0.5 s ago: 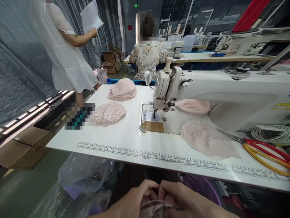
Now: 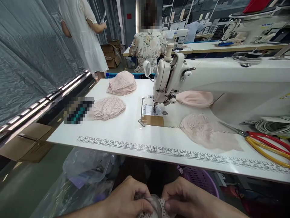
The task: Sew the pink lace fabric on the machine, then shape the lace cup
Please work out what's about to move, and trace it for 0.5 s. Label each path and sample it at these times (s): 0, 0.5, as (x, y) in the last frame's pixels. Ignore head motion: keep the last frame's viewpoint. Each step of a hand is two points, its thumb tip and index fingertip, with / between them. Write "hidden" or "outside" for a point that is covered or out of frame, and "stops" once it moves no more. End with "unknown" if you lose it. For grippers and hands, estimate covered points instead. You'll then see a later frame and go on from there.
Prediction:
pink lace bra cup: (154, 208) (151, 202)
left hand: (152, 209)/(151, 211) outside/(146, 203)
right hand: (166, 210)/outside (163, 209)/(155, 202)

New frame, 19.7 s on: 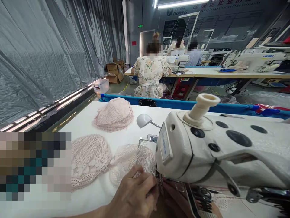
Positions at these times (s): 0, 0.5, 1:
left hand: (157, 186)/(159, 191) (170, 199)/(157, 191) (166, 195)/(158, 191)

